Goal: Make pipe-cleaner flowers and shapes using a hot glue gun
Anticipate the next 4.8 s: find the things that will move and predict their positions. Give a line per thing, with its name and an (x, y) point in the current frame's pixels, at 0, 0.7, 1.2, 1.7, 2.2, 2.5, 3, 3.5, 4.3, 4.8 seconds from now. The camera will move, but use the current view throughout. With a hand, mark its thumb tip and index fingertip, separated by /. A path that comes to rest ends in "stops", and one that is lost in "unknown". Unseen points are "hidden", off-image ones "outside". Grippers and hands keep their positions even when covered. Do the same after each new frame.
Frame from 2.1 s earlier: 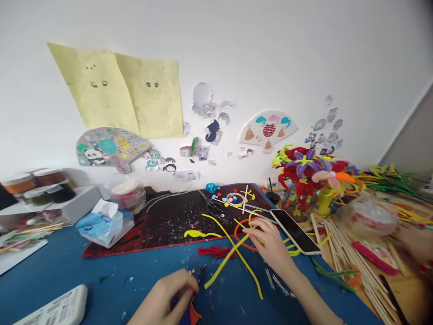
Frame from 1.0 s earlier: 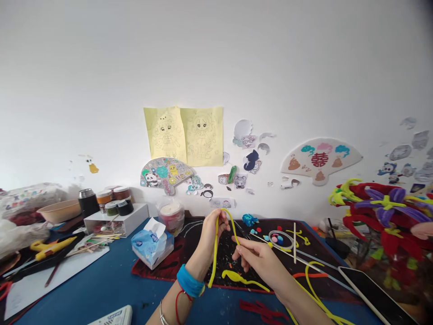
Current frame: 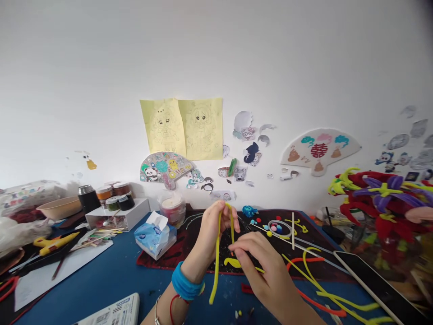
yellow pipe cleaner: (226, 206) (234, 211) (233, 208) (234, 206) (249, 207) (264, 206) (309, 175) (295, 177) (280, 209) (277, 214)
left hand: (224, 202)/(226, 216) (234, 208)/(238, 223) (234, 206)/(235, 215) (236, 205)/(238, 209) (249, 217)/(252, 213) (265, 230)/(271, 230) (254, 217)/(264, 222) (262, 223)/(270, 234) (296, 254)/(286, 262) (293, 254)/(286, 264)
right hand: (241, 251)/(231, 254) (248, 235)/(243, 229) (239, 251)/(237, 264) (246, 248)/(242, 255) (259, 253)/(256, 266) (264, 249)/(266, 266) (304, 217)/(296, 226) (307, 223)/(300, 235) (286, 233)/(283, 233) (282, 238)/(282, 235)

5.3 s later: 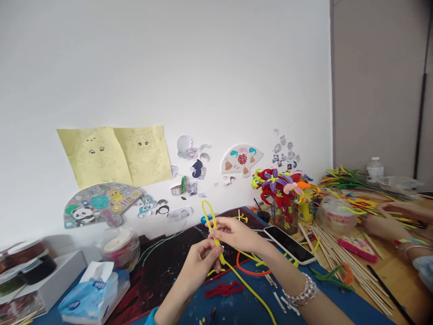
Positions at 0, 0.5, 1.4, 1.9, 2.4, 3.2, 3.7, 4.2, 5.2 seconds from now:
yellow pipe cleaner: (211, 219) (225, 232) (231, 235) (234, 239) (222, 245) (177, 277) (155, 272) (117, 297) (166, 323)
left hand: (224, 246)/(221, 257) (231, 253)/(228, 264) (236, 255)/(234, 265) (237, 262)/(233, 274) (224, 264)/(221, 273) (163, 303)/(164, 302) (153, 301)/(154, 307) (132, 319)/outside outside
right hand: (212, 233)/(209, 234) (226, 212)/(214, 210) (233, 204)/(219, 212) (242, 206)/(229, 219) (231, 210)/(227, 222) (202, 257)/(199, 263) outside outside outside

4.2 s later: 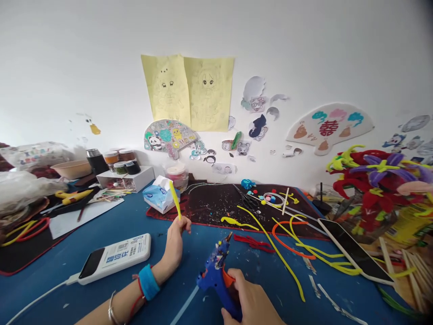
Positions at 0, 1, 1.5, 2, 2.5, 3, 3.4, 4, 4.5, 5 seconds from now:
yellow pipe cleaner: (176, 200) (208, 234) (210, 248) (207, 244) (212, 247) (226, 261) (216, 248) (227, 251) (227, 251) (239, 278)
blue hot glue gun: (214, 276) (215, 283) (213, 285) (212, 284) (214, 281) (217, 278) (217, 275) (219, 273) (216, 275) (214, 279)
left hand: (184, 218)/(188, 228) (211, 249)/(207, 254) (209, 250)/(205, 256) (211, 248)/(206, 252) (210, 249)/(209, 254) (209, 255)/(211, 260) (207, 247)/(209, 252) (207, 254)/(211, 262) (208, 248)/(210, 259) (207, 252)/(210, 261)
right hand: (232, 312)/(226, 277) (234, 316)/(225, 277) (235, 318)/(225, 278) (234, 317)/(225, 278) (234, 318)/(225, 280) (234, 309)/(229, 282) (235, 307)/(229, 278) (236, 303)/(230, 279) (234, 305)/(227, 277) (231, 304)/(226, 281)

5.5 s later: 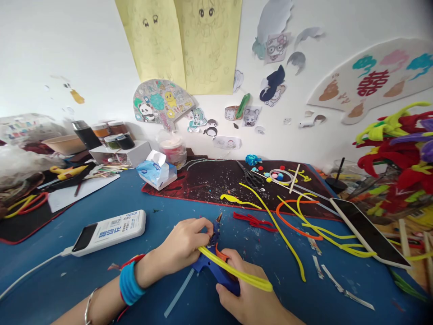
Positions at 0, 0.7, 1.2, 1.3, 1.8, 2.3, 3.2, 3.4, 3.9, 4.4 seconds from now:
yellow pipe cleaner: (233, 271) (231, 281) (229, 284) (229, 285) (229, 274) (233, 277) (216, 292) (223, 286) (222, 281) (221, 276)
left hand: (197, 242)/(203, 251) (194, 247)/(200, 257) (198, 243)/(198, 253) (199, 241)/(196, 252) (203, 232)/(201, 243) (202, 238)/(202, 248) (203, 238)/(194, 253) (201, 234)/(194, 247) stops

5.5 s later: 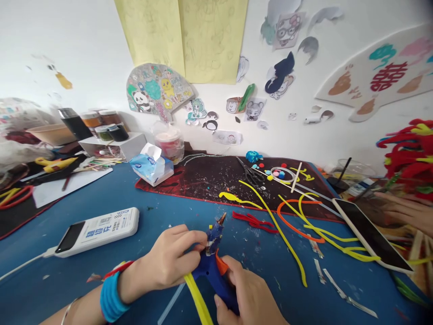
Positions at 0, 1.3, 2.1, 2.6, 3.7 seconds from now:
yellow pipe cleaner: (199, 302) (204, 304) (213, 299) (207, 303) (168, 200)
blue hot glue gun: (208, 265) (208, 264) (208, 263) (212, 256) (212, 255)
left hand: (197, 251)/(188, 267) (200, 255)/(187, 265) (200, 249)/(191, 260) (198, 252)/(190, 264) (206, 236)/(177, 244)
right hand: (228, 294)/(223, 260) (224, 293)/(221, 260) (225, 292)/(221, 261) (226, 284)/(224, 256) (230, 271)/(228, 251)

